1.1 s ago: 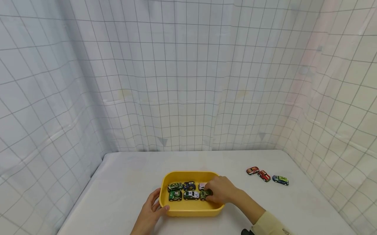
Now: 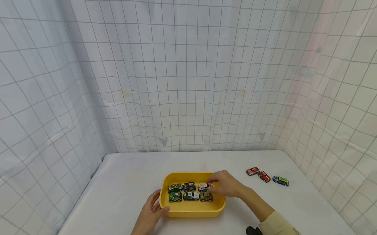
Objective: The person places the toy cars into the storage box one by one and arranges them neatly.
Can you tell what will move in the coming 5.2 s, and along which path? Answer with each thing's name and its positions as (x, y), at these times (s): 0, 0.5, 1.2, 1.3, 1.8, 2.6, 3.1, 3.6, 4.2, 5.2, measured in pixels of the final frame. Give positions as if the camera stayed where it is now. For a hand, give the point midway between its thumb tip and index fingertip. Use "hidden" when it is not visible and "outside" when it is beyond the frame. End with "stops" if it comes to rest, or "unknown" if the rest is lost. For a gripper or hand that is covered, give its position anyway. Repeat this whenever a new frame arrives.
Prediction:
blue and lime green toy car: (281, 181) (281, 181) (281, 181) (281, 181) (281, 181) (281, 181) (281, 181) (281, 179) (283, 179) (276, 173)
right hand: (201, 187) (214, 181) (230, 178) (231, 178) (240, 176) (259, 175) (267, 176) (274, 177) (276, 179) (270, 174)

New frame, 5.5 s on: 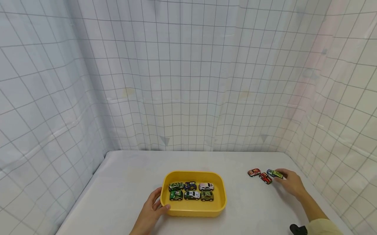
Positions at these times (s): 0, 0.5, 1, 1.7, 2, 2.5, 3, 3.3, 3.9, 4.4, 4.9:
blue and lime green toy car: (275, 174) (266, 173) (258, 172) (242, 172) (235, 174) (221, 177) (206, 181) (194, 186) (180, 198) (173, 202) (173, 204)
right hand: (269, 175) (259, 173) (251, 173) (235, 173) (228, 174) (214, 178) (200, 183) (188, 188) (172, 200) (166, 204) (165, 205)

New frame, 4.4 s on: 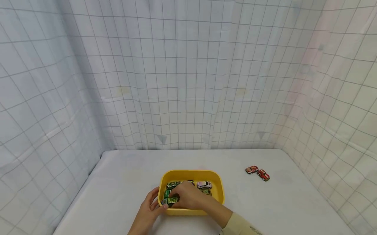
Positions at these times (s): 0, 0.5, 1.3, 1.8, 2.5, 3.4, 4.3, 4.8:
right hand: (163, 203) (163, 205) (169, 198) (178, 193) (192, 186) (208, 178) (235, 171) (249, 172)

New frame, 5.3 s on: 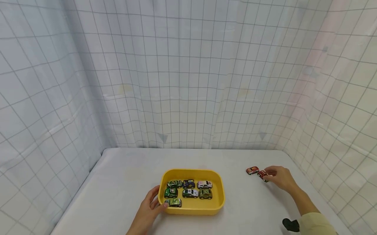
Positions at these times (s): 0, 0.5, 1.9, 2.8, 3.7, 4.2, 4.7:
red toy car: (263, 175) (263, 175) (263, 174) (244, 172) (220, 178) (212, 183) (202, 186)
right hand: (257, 174) (258, 177) (257, 175) (238, 173) (215, 179) (206, 183) (196, 187)

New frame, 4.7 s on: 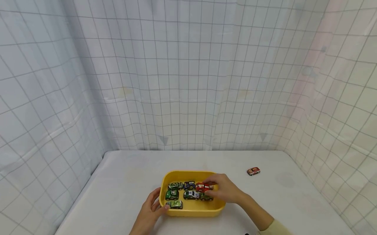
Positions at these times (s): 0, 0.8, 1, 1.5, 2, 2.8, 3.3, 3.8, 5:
red toy car: (203, 187) (191, 198) (191, 201) (191, 204) stops
right hand: (197, 188) (185, 198) (185, 200) (185, 195) (190, 190) (203, 183) (215, 177) (229, 172) (242, 169)

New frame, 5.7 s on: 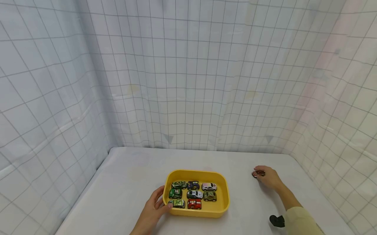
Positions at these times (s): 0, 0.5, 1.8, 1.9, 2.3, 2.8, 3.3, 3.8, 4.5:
red and white toy car: (258, 174) (259, 173) (249, 170) (248, 170) (242, 168) (232, 171) (220, 180) (213, 191) (212, 200)
right hand: (249, 172) (250, 173) (239, 171) (238, 171) (231, 169) (220, 173) (210, 181) (201, 193) (200, 200)

